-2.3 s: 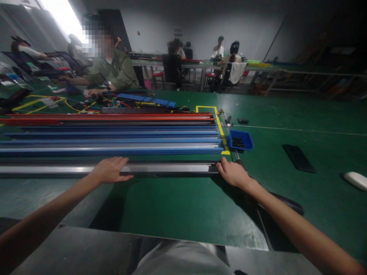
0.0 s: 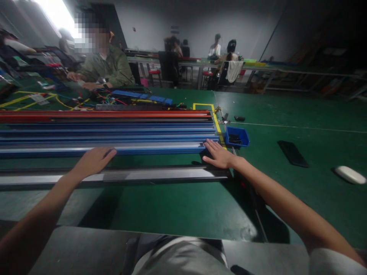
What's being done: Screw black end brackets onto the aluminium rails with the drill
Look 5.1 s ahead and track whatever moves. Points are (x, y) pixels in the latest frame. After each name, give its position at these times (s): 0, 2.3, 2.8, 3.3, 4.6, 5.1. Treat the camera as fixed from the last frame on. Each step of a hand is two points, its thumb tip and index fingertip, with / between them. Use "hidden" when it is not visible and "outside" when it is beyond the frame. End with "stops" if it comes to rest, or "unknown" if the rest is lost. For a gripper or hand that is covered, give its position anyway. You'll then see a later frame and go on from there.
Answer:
blue aluminium rail: (109, 148) (122, 159) (115, 162) stops
blue aluminium rail: (108, 135) (108, 135) (108, 135) (108, 140) (110, 150) (111, 150)
right hand: (202, 158)/(203, 143) (212, 168)/(206, 157) (206, 136)/(207, 127) (202, 139)/(206, 129) (205, 147)/(209, 137) (205, 150)/(209, 139)

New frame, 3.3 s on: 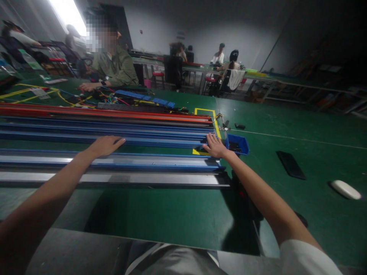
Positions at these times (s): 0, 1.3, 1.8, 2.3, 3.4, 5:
blue aluminium rail: (109, 140) (109, 150) stops
blue aluminium rail: (109, 129) (109, 129) (109, 129) (109, 129) (112, 134) (112, 140)
left hand: (125, 140)/(121, 139) (118, 150)/(115, 150) (118, 151)/(114, 152) unknown
right hand: (202, 145)/(207, 135) (205, 153)/(210, 143) (205, 156)/(209, 145) (207, 134)/(212, 126) (203, 140)/(210, 132) (204, 145)/(211, 138)

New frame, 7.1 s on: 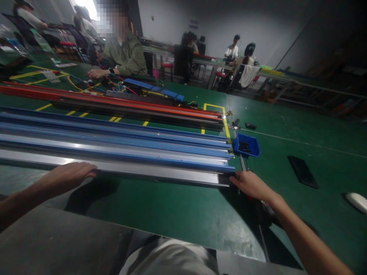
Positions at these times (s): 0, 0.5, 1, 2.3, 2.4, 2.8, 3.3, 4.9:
black and silver aluminium rail: (115, 169) (117, 168) (118, 161) (125, 122) (126, 121) (131, 118) (136, 114) (133, 118)
right hand: (231, 177)/(237, 184) (238, 180)/(242, 186) (237, 173)/(241, 179) (234, 138)/(237, 145) (234, 137)/(237, 143) (230, 133)/(233, 137) (228, 129)/(232, 133) unknown

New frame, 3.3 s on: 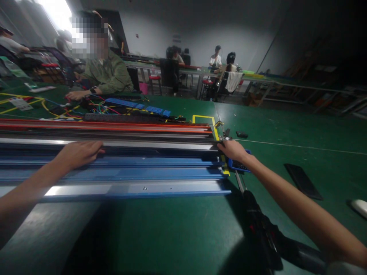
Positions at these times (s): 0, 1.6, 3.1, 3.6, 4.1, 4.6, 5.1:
black and silver aluminium rail: (109, 146) (115, 142) (95, 148) stops
blue aluminium rail: (110, 160) (110, 160) (102, 161) (103, 157) (100, 155) (96, 160) (83, 176)
left hand: (100, 150)/(97, 150) (115, 148)/(113, 145) (144, 154)/(141, 155) (142, 152)/(140, 153) (141, 147)/(139, 147) (132, 148)/(133, 148) (121, 159)/(122, 158)

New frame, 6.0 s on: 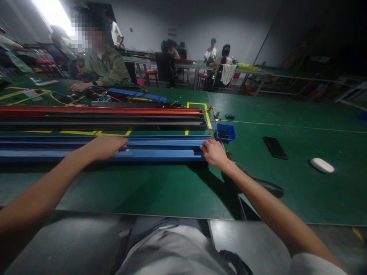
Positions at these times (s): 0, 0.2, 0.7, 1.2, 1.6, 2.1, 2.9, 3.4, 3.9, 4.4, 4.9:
blue aluminium rail: (106, 142) (106, 142) (106, 142) (106, 142) (106, 142) (106, 142) (112, 140) (113, 141) (114, 136) (112, 134) (113, 133)
blue aluminium rail: (106, 154) (108, 158) (110, 165) (111, 168) (110, 170) (115, 169) stops
left hand: (119, 148)/(123, 148) (118, 151)/(123, 150) (118, 158)/(122, 159) (121, 162)/(124, 163) (127, 160)/(125, 160) unknown
right hand: (202, 146)/(204, 148) (202, 149)/(203, 151) (201, 156)/(202, 158) (198, 158)/(200, 161) (198, 158)/(199, 160) (201, 146)/(201, 145) (193, 137)/(196, 132) unknown

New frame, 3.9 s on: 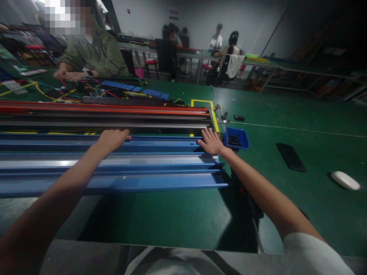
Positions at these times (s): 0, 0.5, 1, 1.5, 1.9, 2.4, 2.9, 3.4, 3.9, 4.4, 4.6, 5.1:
blue aluminium rail: (110, 162) (110, 162) (110, 162) (110, 162) (110, 162) (110, 162) (110, 162) (110, 162) (110, 162) (110, 162) (105, 162) (103, 159)
blue aluminium rail: (108, 144) (105, 141) (106, 140) (106, 139) (108, 138) (107, 137) (105, 136) stops
left hand: (131, 138)/(126, 137) (129, 135)/(129, 125) (129, 134)/(131, 128) (131, 134)/(133, 129) (131, 132)/(132, 128) (133, 132)/(132, 129) (133, 131)/(131, 131) (133, 130)/(132, 130) (136, 129)/(134, 125) (139, 155)/(134, 152) (140, 155)/(134, 154) (142, 151)/(134, 151)

